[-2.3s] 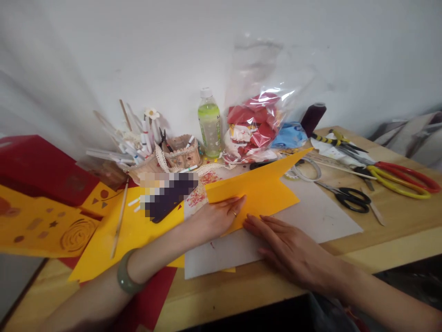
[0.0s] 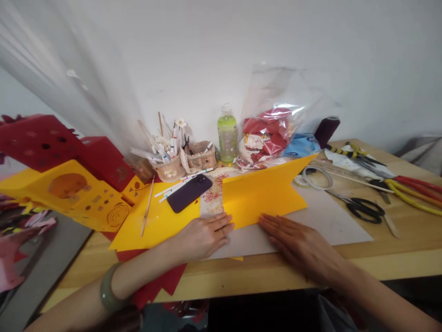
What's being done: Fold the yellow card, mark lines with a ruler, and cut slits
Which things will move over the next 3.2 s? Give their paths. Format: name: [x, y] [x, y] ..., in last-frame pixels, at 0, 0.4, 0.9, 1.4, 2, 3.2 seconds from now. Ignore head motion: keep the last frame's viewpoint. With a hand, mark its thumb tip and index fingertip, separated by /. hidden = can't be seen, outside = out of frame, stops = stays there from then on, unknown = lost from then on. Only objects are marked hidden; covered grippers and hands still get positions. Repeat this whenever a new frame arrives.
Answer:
folded yellow card: [262, 196] [262, 203] [267, 203] [256, 183] [252, 183] [259, 194]
left hand: [230, 241]/[234, 228] [229, 241]/[234, 230] [229, 223]/[235, 219] [226, 202]/[233, 197] [224, 205]/[233, 197] [237, 214]/[243, 212]
right hand: [275, 238]/[260, 223] [308, 224]/[297, 211] [253, 233]/[241, 220] [252, 225]/[238, 217] [251, 221]/[238, 213] [259, 215]/[247, 211]

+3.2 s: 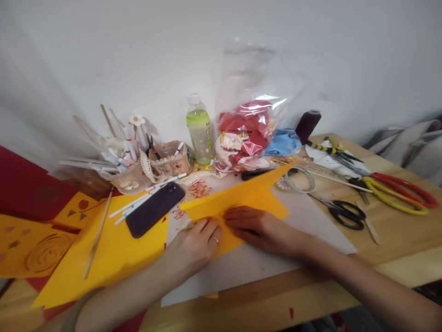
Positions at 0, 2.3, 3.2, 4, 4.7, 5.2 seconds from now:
folded yellow card: [236, 205] [228, 207] stops
clear plastic stencil ruler: hidden hidden [297, 258] [311, 232] [295, 242] [322, 240]
left hand: [211, 233]/[218, 228] [220, 259]/[226, 232] [217, 259]/[224, 230] stops

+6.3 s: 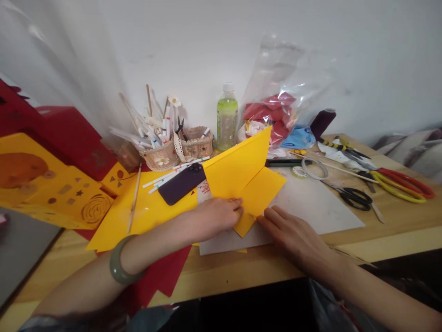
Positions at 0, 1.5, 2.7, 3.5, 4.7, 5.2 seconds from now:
folded yellow card: [243, 181] [245, 183] [245, 182] [266, 155] [281, 211] [276, 223]
clear plastic stencil ruler: [311, 242] [284, 284] [302, 172] stops
left hand: [231, 214]/[241, 215] [230, 214]/[242, 217] [224, 158]/[238, 134] [201, 158]/[188, 138] [260, 254]/[259, 240] [256, 271]/[253, 273]
right hand: [269, 227]/[259, 228] [255, 286]/[240, 282] [268, 196]/[255, 183] [326, 153]/[324, 162] [361, 235]/[331, 237] [333, 243]/[309, 234]

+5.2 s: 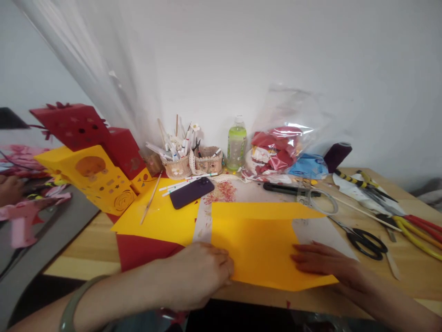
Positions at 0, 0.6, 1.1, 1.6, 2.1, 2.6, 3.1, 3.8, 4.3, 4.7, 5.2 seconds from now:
folded yellow card: [261, 244] [257, 225] [255, 222] [255, 220] [252, 217] [252, 219] [251, 219] [254, 221] [254, 222] [254, 222] [250, 224]
left hand: [229, 280]/[228, 283] [236, 234]/[219, 235] [209, 209]/[204, 212] [212, 214]/[215, 219] [210, 215]/[212, 219] [209, 215]/[213, 220] [210, 224]/[211, 229] [227, 245]/[225, 234] [232, 245]/[229, 235] [232, 252]/[232, 239] [231, 251]/[226, 246]
right hand: [319, 281]/[296, 265] [279, 286]/[246, 260] [245, 277]/[237, 238] [239, 259]/[234, 231] [241, 259]/[235, 233] [240, 264]/[236, 233] [240, 265]/[235, 233] [241, 265]/[236, 233] [241, 265]/[235, 233] [242, 269]/[234, 232] [267, 268]/[258, 234]

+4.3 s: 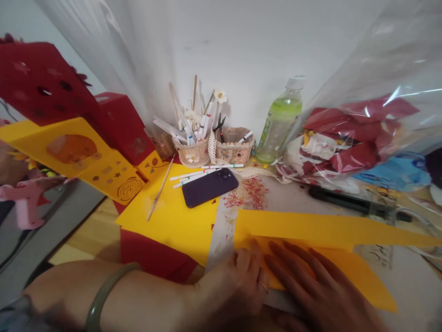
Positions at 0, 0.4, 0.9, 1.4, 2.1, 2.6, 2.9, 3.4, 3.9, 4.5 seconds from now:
folded yellow card: [300, 252] [299, 250] [290, 248] [289, 246] [286, 244] [286, 241] [292, 245] [290, 245] [295, 246] [290, 239]
left hand: [263, 281]/[258, 261] [261, 287]/[262, 267] [259, 282]/[252, 273] [258, 262]/[266, 257] [263, 269]/[259, 266] [268, 283]/[273, 265] [274, 285]/[283, 270] [273, 284]/[283, 268] [270, 265]/[274, 250] [255, 261]/[268, 247]
right hand: [273, 309]/[267, 260] [274, 314]/[266, 259] [317, 328]/[303, 270] outside/[299, 271] [297, 329]/[292, 263] [296, 315]/[293, 264] [300, 312]/[296, 268] [296, 312]/[294, 266] [273, 306]/[273, 262] [274, 298]/[270, 262]

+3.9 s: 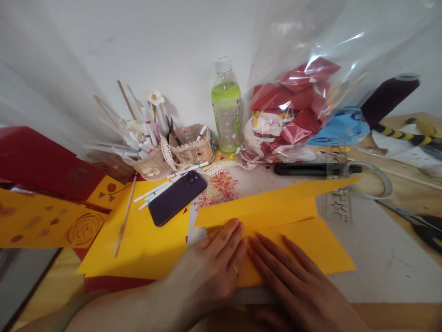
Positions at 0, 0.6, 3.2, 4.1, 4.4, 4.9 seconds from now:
folded yellow card: [266, 231] [262, 224] [262, 220] [257, 226] stops
left hand: [242, 262]/[247, 242] [233, 259]/[244, 240] [242, 253]/[248, 254] [243, 265]/[258, 240] [242, 263]/[258, 240] [243, 260]/[254, 239]

